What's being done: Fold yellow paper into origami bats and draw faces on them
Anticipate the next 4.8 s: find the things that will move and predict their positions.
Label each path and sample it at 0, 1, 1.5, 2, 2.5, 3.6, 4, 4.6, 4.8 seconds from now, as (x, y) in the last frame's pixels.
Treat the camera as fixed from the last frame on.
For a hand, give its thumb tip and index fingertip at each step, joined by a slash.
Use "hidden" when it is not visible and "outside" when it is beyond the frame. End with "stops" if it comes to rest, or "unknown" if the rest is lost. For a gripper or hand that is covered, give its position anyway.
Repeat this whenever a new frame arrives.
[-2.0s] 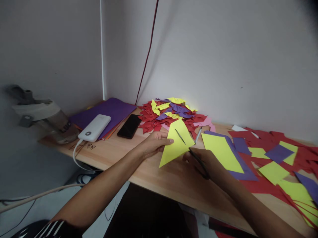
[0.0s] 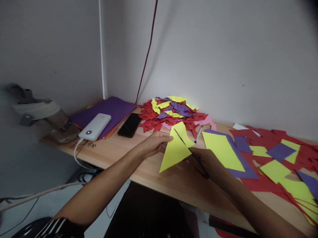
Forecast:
folded yellow paper: (175, 149) (175, 151) (175, 152) (173, 156) (170, 151) (169, 148) (169, 149) (169, 152) (170, 153)
black scissors: (193, 155) (193, 155) (193, 156) (190, 167) (187, 159) (188, 152) stops
left hand: (175, 139)/(175, 145) (176, 141)/(176, 147) (176, 142)/(175, 148) (176, 147)/(175, 151) (176, 139)/(176, 144) (175, 138)/(181, 137) (175, 137)/(180, 135) (176, 140)/(182, 141) (176, 142)/(182, 141)
right hand: (191, 159)/(194, 165) (192, 160)/(193, 164) (192, 161)/(192, 165) (184, 156)/(181, 161) (185, 156)/(186, 158) (183, 156)/(185, 163) (187, 157)/(188, 167) (188, 153)/(190, 168) (185, 154)/(191, 169)

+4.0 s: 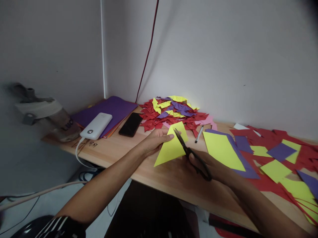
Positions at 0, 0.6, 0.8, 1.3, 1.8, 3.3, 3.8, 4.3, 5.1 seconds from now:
folded yellow paper: (170, 148) (171, 151) (171, 152) (172, 154) (172, 153) (161, 136) (163, 138) (166, 140) (179, 133)
black scissors: (190, 153) (190, 152) (189, 152) (188, 150) (188, 150) (233, 131) hidden hidden (257, 156)
yellow paper offcut strip: hidden hidden hidden hidden hidden (220, 127) hidden hidden (268, 144)
left hand: (176, 137)/(181, 135) (177, 140)/(183, 140) (178, 141)/(184, 140) (180, 143)/(185, 142) (179, 143)/(184, 142) (164, 125)/(165, 126) (166, 127)/(168, 127) (170, 129)/(172, 129) (182, 139)/(185, 131)
right hand: (188, 156)/(189, 167) (189, 152)/(191, 167) (186, 153)/(192, 168) (184, 151)/(192, 164) (185, 150)/(193, 165) (229, 139)/(233, 140) unknown

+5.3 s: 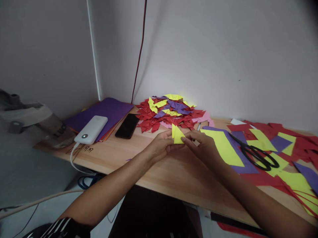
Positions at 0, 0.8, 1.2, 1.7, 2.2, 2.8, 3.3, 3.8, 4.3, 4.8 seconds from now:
folded yellow paper: (177, 135) (179, 136) (179, 136) (180, 138) (186, 146) (191, 141) (190, 141) (188, 143) (183, 137) (184, 136)
left hand: (181, 142)/(184, 132) (184, 142)/(188, 137) (185, 143)/(188, 138) (185, 144)/(189, 140) (188, 148)/(189, 149) (186, 144)/(183, 139) (186, 144)/(182, 145) (184, 145)/(180, 141) (182, 142)/(179, 140) (183, 143)/(180, 142)
right hand: (183, 139)/(186, 144) (184, 140)/(189, 146) (184, 140)/(189, 146) (184, 138)/(186, 138) (185, 137)/(186, 142) (191, 131)/(193, 137) (190, 131)/(192, 137) (188, 133)/(191, 139) (185, 134)/(188, 141) (181, 142)/(187, 145)

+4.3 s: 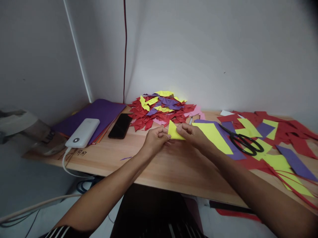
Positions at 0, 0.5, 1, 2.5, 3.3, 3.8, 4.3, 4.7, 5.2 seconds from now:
folded yellow paper: (174, 132) (175, 131) (175, 132) (176, 127) (178, 140) (174, 142) (174, 145) (171, 141) (171, 144)
left hand: (173, 136)/(170, 136) (174, 137)/(172, 137) (171, 138)/(170, 144) (173, 135)/(171, 138) (172, 138)/(169, 142) (169, 137)/(168, 142) (171, 138)/(169, 142) (170, 134)/(167, 139) (169, 137)/(167, 140)
right hand: (175, 129)/(179, 136) (173, 137)/(179, 140) (172, 139)/(177, 142) (176, 136)/(178, 140) (175, 135)/(178, 135) (177, 132)/(175, 132) (175, 135)/(177, 141) (179, 134)/(183, 141) (175, 136)/(180, 142)

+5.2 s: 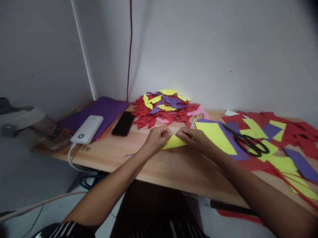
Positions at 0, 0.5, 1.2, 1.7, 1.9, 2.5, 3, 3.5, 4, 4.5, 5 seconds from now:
folded yellow paper: (174, 142) (175, 141) (184, 136) (179, 144) (179, 145) (174, 142) (171, 135) (172, 137) (176, 140) (179, 139) (184, 136)
left hand: (172, 135)/(170, 138) (174, 135)/(173, 138) (177, 138)/(173, 145) (178, 137)/(173, 142) (178, 138)/(173, 142) (174, 133)/(172, 137) (167, 127)/(166, 130) (170, 129)/(169, 133) (175, 134)/(173, 135) (178, 136)/(174, 143) (178, 136)/(173, 144)
right hand: (178, 134)/(183, 141) (179, 134)/(187, 141) (187, 126)/(190, 134) (179, 134)/(186, 140) (178, 134)/(185, 141) (178, 134)/(186, 141) (179, 132)/(186, 141) (178, 133)/(187, 142) (179, 134)/(184, 140) (182, 131)/(185, 137) (186, 127)/(191, 135)

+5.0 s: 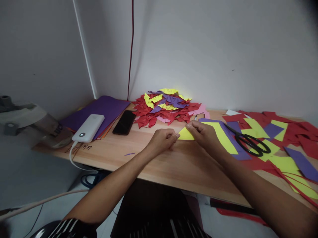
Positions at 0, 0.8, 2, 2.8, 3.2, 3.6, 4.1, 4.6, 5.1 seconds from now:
folded yellow paper: (185, 135) (177, 138) (178, 136) (183, 135) (184, 135) (179, 142) (176, 142) (175, 139) (173, 137)
left hand: (179, 136)/(174, 143) (176, 131)/(170, 137) (176, 131)/(170, 138) (177, 135)/(170, 141) (177, 133)/(169, 141) (179, 135)/(175, 139) (176, 132)/(173, 138) (173, 130)/(171, 137) (171, 128)/(169, 135)
right hand: (187, 126)/(192, 134) (180, 132)/(189, 140) (182, 131)/(185, 138) (185, 127)/(193, 136) (187, 126)/(196, 134) (179, 132)/(189, 140) (177, 134)/(189, 141) (178, 134)/(190, 140) (177, 134)/(187, 143)

